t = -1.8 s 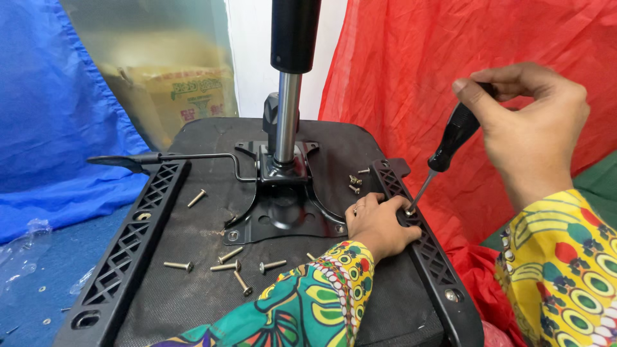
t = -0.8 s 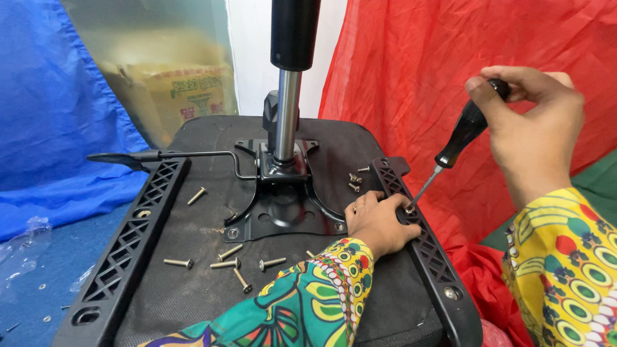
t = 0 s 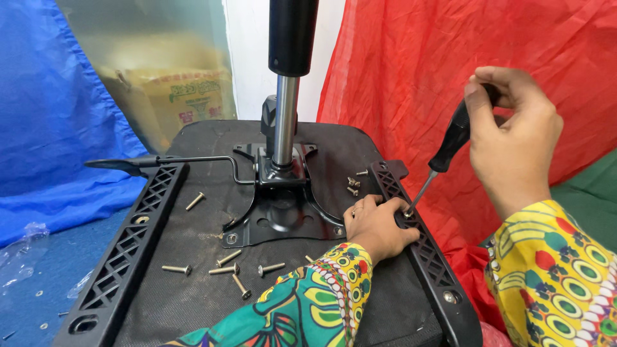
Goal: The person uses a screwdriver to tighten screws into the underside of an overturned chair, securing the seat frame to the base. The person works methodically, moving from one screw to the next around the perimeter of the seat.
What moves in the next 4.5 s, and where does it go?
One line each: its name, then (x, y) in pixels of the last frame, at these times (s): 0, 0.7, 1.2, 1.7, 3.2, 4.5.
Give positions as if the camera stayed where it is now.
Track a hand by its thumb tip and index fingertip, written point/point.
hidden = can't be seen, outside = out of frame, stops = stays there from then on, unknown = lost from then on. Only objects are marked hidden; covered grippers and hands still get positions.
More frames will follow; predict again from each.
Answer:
right hand: (473, 86)/(481, 79) (464, 92)/(473, 82) (472, 92)/(475, 75) (479, 88)/(477, 79) (486, 94)/(488, 84) (468, 90)/(479, 84)

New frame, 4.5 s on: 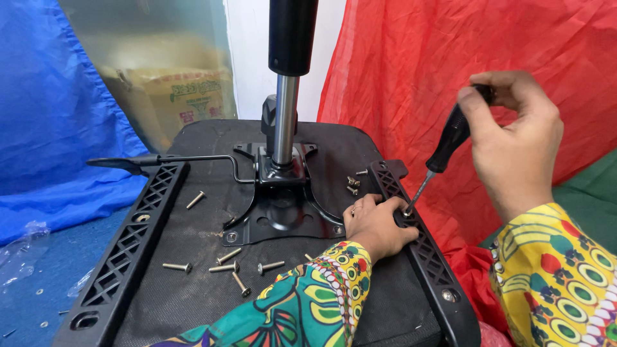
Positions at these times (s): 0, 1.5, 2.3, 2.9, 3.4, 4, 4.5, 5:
black-handled screwdriver: (443, 150) (448, 150) (444, 146) (450, 149) (458, 154) (532, 184) (514, 249) (504, 262)
silver screw: (407, 212) (407, 212) (409, 211) (409, 211) (412, 211) (406, 214) (408, 212) (398, 203)
left hand: (416, 235)/(405, 209) (417, 234)/(405, 209) (416, 233)/(404, 207) (416, 234)/(405, 210) (415, 233)/(405, 210) (411, 218)/(406, 212) (413, 215)/(399, 214) (400, 204)/(394, 199)
right hand: (466, 87)/(477, 82) (489, 88)/(479, 81) (456, 89)/(463, 77) (464, 85)/(470, 87) (477, 102)/(492, 77) (554, 158)/(571, 159) (563, 239)/(563, 245) (549, 255)/(546, 266)

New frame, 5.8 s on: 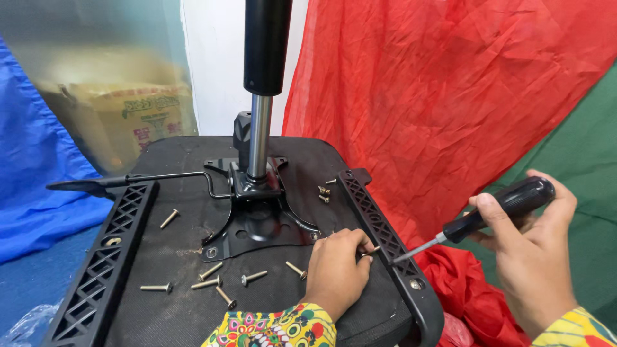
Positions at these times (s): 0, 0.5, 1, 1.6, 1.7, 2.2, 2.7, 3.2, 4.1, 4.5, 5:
black-handled screwdriver: (474, 221) (500, 236) (491, 235) (493, 233) (493, 234) (490, 234) (479, 227) (484, 232) (477, 225) (478, 219) (486, 224)
left hand: (370, 258)/(367, 252) (412, 289)/(392, 265) (441, 315)/(417, 282) (435, 301)/(416, 279) (436, 302)/(417, 279) (434, 301)/(416, 280) (434, 303)/(417, 279) (434, 303)/(416, 279) (452, 167)/(461, 147) (508, 170)/(530, 159) (547, 196)/(548, 165)
right hand: (486, 201)/(530, 177) (504, 222)/(563, 176) (491, 220)/(546, 172) (491, 220)/(547, 171) (490, 221)/(546, 173) (486, 222)/(542, 174) (510, 202)/(523, 162) (484, 205)/(521, 176) (511, 205)/(528, 163) (509, 201)/(528, 174) (472, 238)/(457, 222)

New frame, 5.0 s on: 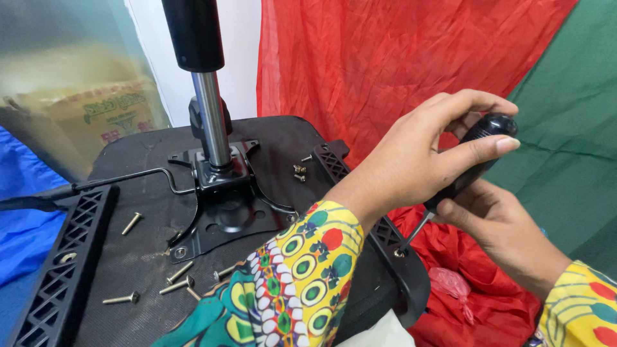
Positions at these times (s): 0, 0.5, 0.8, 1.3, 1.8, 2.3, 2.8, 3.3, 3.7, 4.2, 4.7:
black-handled screwdriver: (451, 185) (413, 178) (420, 180) (418, 179) (419, 178) (415, 177) (409, 180) (421, 177) (423, 176) (413, 176) (421, 176)
left hand: (501, 148)/(502, 115) (441, 107)/(448, 90) (466, 124)/(454, 98) (451, 118)/(455, 88) (445, 114)/(452, 93) (467, 133)/(444, 101) (459, 127)/(428, 100) (453, 133)/(453, 94) (459, 119)/(465, 88) (457, 129)/(423, 106) (459, 137)/(447, 92)
right hand: (441, 201)/(427, 187) (410, 242)/(402, 241) (410, 238)/(394, 234) (404, 237)/(392, 239) (403, 239)/(392, 239) (403, 240)/(392, 241) stops

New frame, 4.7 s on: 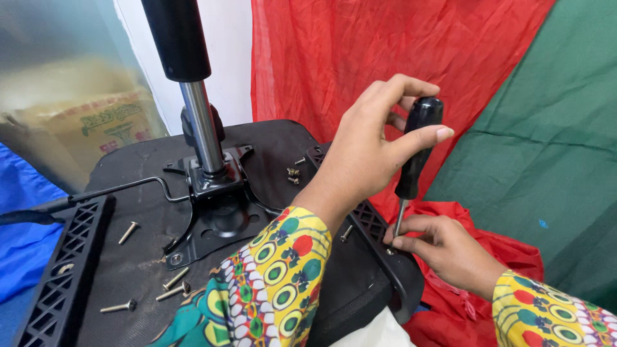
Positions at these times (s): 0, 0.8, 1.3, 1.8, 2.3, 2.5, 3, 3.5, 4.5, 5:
black-handled screwdriver: (410, 173) (416, 178) (423, 176) (420, 176) (418, 175) (416, 176) (420, 176) (427, 177) (418, 180) (419, 176)
left hand: (441, 134)/(429, 90) (460, 134)/(446, 98) (451, 131)/(461, 92) (459, 117)/(472, 92) (473, 130)/(447, 97) (486, 132)/(445, 97) (449, 114)/(463, 91) (460, 127)/(481, 97) (456, 125)/(473, 100) (453, 109)/(461, 91)
right hand: (397, 243)/(387, 242) (412, 211)/(403, 205) (407, 213)/(399, 196) (421, 184)/(407, 170) (422, 182)/(402, 174) (413, 194)/(399, 176) (411, 201)/(400, 187) (413, 196)/(400, 189) (407, 196)/(393, 198) (408, 195)/(394, 199)

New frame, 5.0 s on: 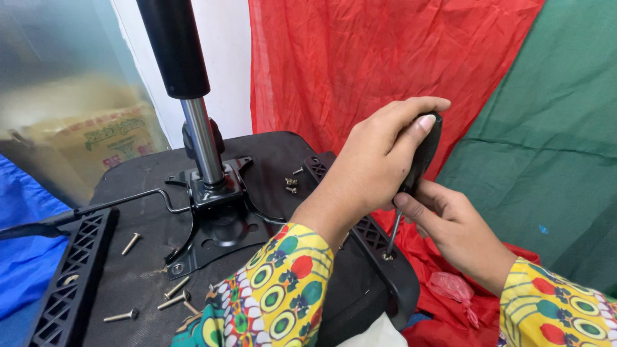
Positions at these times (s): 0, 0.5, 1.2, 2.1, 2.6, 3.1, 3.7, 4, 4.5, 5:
black-handled screwdriver: (411, 181) (408, 184) (425, 182) (417, 184) (418, 185) (411, 186) (420, 183) (426, 183) (422, 184) (416, 183)
left hand: (437, 118)/(445, 100) (434, 122)/(448, 103) (446, 130)/(459, 99) (453, 137)/(439, 103) (463, 150)/(439, 112) (452, 155)/(425, 121) (433, 139)/(446, 106) (456, 144)/(461, 107) (459, 130)/(470, 104) (438, 116)/(449, 100)
right hand: (402, 200)/(389, 205) (402, 206)/(388, 199) (410, 203)/(398, 195) (406, 206)/(393, 199) (404, 204)/(393, 206) (401, 204)/(384, 208) (408, 201)/(396, 206) (410, 203)/(400, 211) (407, 203)/(396, 207) (404, 202)/(392, 199)

